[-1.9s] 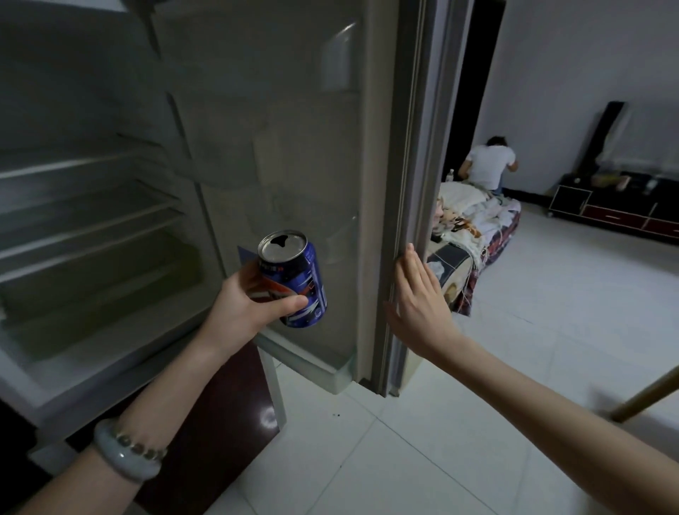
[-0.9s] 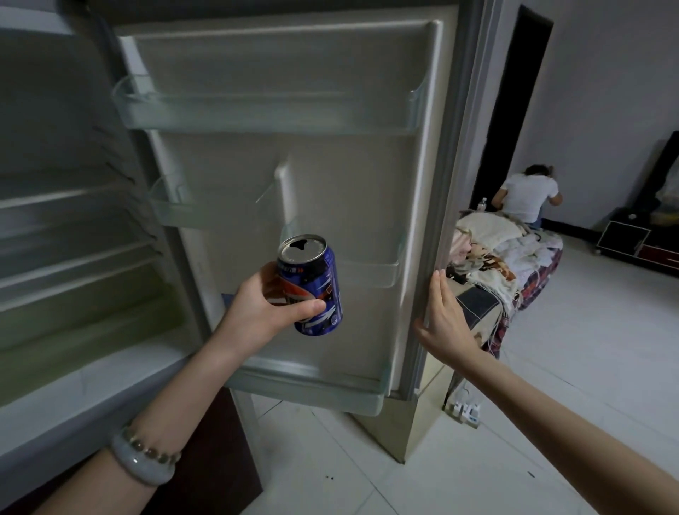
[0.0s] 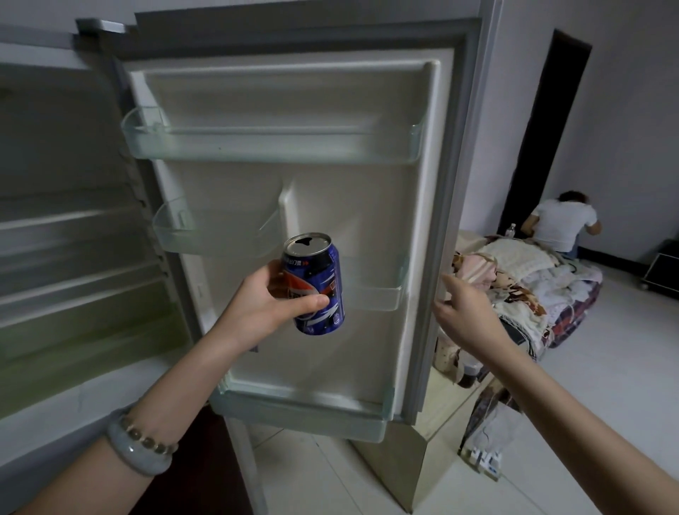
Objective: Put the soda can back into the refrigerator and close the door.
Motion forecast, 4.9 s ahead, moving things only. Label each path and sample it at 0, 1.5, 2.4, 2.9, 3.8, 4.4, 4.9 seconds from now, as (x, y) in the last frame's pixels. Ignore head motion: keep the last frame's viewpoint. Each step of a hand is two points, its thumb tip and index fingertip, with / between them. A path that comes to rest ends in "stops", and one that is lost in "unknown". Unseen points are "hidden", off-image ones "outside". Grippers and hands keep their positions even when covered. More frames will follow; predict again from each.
blue Pepsi can: (313, 284) (344, 255) (355, 270) (355, 270) hidden hidden hidden
dark red upper refrigerator door: (306, 218) (306, 218) (306, 218) (346, 249) (181, 371) outside outside
left hand: (326, 303)/(310, 274) (361, 271)/(343, 253) (413, 325)/(399, 277) (379, 354)/(371, 308) outside outside outside
right hand: (435, 302)/(438, 276) (372, 279)/(350, 261) (452, 349)/(454, 306) (494, 389)/(485, 336) outside/(280, 487) outside outside

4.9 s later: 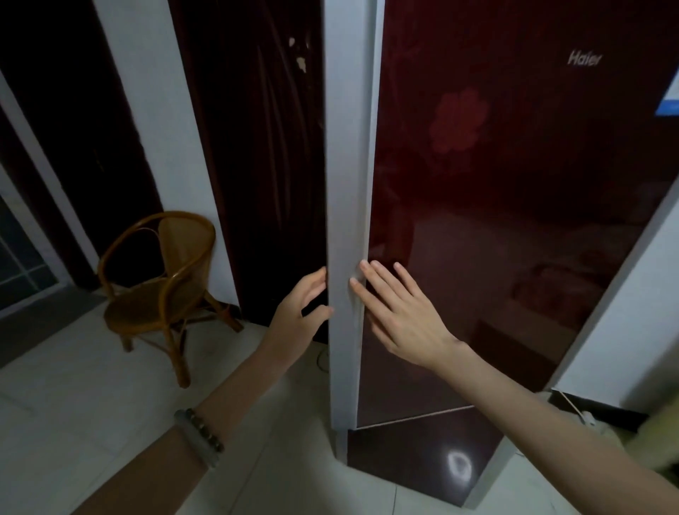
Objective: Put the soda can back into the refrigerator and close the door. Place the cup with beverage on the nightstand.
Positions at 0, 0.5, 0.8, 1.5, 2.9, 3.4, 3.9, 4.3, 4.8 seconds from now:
dark red upper refrigerator door: (488, 202) (462, 183) (463, 185) (466, 191) hidden hidden hidden hidden hidden
left hand: (332, 309)/(333, 267) (329, 242)/(332, 213) (334, 230)/(334, 201) (333, 225)/(336, 197) unknown
right hand: (374, 315)/(357, 273) (361, 253)/(349, 225) (362, 243)/(352, 216) (361, 243)/(354, 213) unknown

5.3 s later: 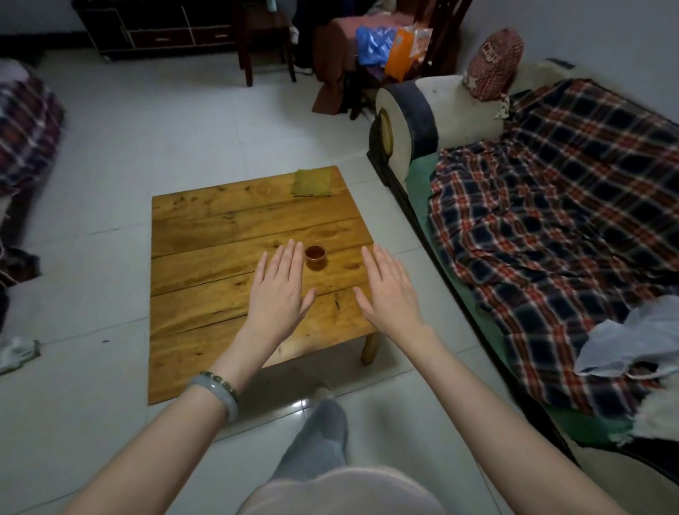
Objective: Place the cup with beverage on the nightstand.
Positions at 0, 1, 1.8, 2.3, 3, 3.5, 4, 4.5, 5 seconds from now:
clear plastic cup of brown beverage: (315, 257) (315, 257) (314, 255) (293, 230) (166, 264) outside outside outside hidden
left hand: (313, 290)/(294, 247) (309, 246)/(292, 224) (321, 259)/(306, 244) (307, 235)/(284, 218) (199, 264)/(146, 253) outside outside unknown
right hand: (355, 289)/(367, 249) (327, 238)/(327, 213) (323, 256)/(316, 245) (305, 234)/(295, 220) (206, 244)/(168, 247) outside outside outside unknown

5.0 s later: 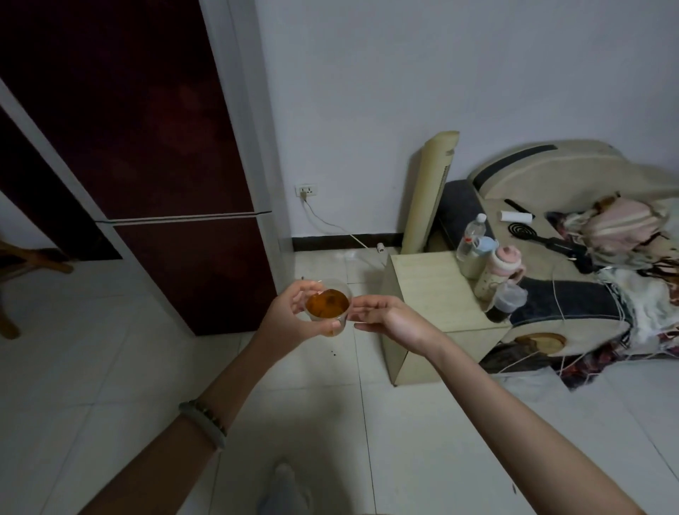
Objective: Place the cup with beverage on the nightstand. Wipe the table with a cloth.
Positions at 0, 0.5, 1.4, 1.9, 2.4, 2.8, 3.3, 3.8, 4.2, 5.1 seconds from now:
clear plastic cup of brown beverage: (328, 305) (329, 209) (432, 193) (459, 217) (447, 262) (443, 280) (443, 281) (448, 241) hidden hidden
left hand: (341, 328)/(326, 294) (330, 223)/(329, 198) (425, 201)/(439, 186) (452, 220)/(467, 212) (440, 264)/(456, 255) (437, 282)/(450, 275) (434, 285)/(451, 277) (443, 242)/(466, 233) (451, 227)/(483, 219) (342, 411)/(379, 446)
right hand: (360, 318)/(341, 306) (346, 219)/(334, 210) (439, 207)/(438, 196) (460, 233)/(463, 221) (446, 278)/(450, 272) (443, 293)/(446, 288) (443, 291)/(446, 287) (457, 258)/(470, 257) (459, 245)/(483, 243) (290, 457)/(309, 503)

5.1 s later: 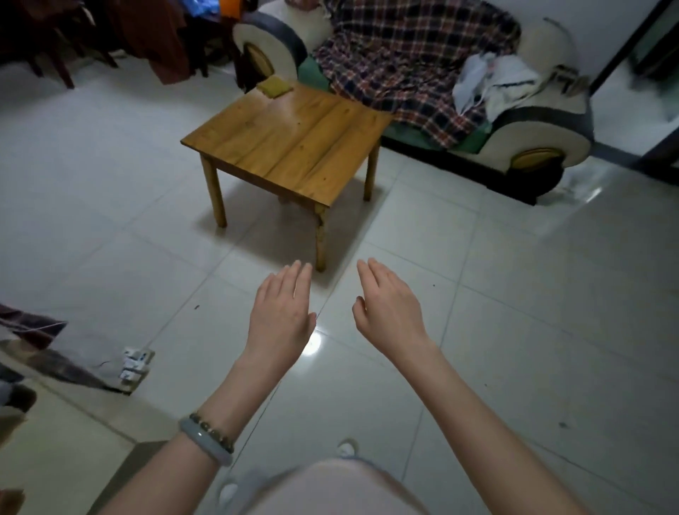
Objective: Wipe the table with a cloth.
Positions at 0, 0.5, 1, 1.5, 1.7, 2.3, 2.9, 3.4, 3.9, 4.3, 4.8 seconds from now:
left hand: (307, 327)/(301, 273) (398, 253)/(404, 208) (421, 168)/(424, 133) (422, 115)/(421, 86) (419, 97)/(412, 69) (371, 70)/(354, 51) (323, 51)/(304, 34) (290, 74)/(274, 63) (280, 94)/(266, 98) (281, 96)/(267, 101) (287, 93)/(273, 99)
right hand: (367, 309)/(366, 271) (449, 243)/(453, 213) (455, 160)/(458, 139) (454, 92)/(452, 76) (448, 78)/(443, 64) (382, 59)/(374, 47) (329, 40)/(319, 29) (293, 63)/(284, 56) (272, 89)/(266, 83) (270, 93)/(263, 89) (272, 86)/(266, 87)

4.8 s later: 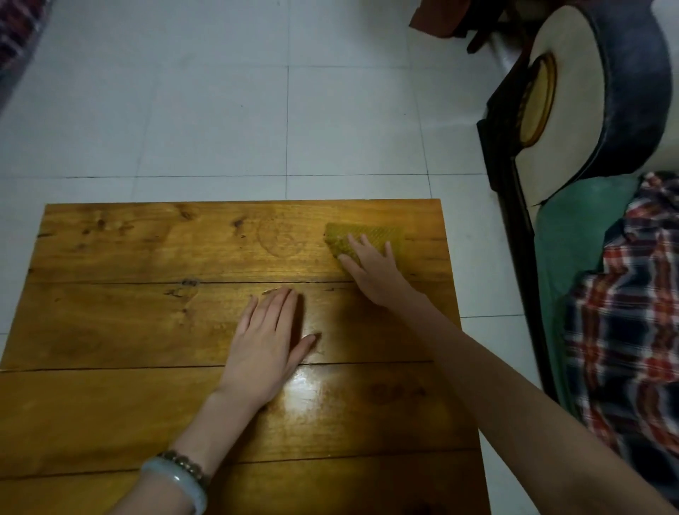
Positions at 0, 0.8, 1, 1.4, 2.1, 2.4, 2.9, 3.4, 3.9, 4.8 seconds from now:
yellow-green cloth: (363, 244) (361, 390) (384, 415) (412, 445) (412, 505) (329, 445) (386, 433) (393, 509) outside (316, 456)
left hand: (313, 332)/(288, 296) outside/(239, 456) outside/(252, 479) outside outside/(255, 511) outside/(238, 508) outside outside outside outside
right hand: (342, 254)/(346, 233) (356, 419)/(363, 391) (381, 439)/(395, 408) (406, 494)/(405, 448) outside/(368, 502) (295, 488)/(295, 432) (350, 464)/(346, 412) outside/(345, 510) outside (306, 500)/(276, 463)

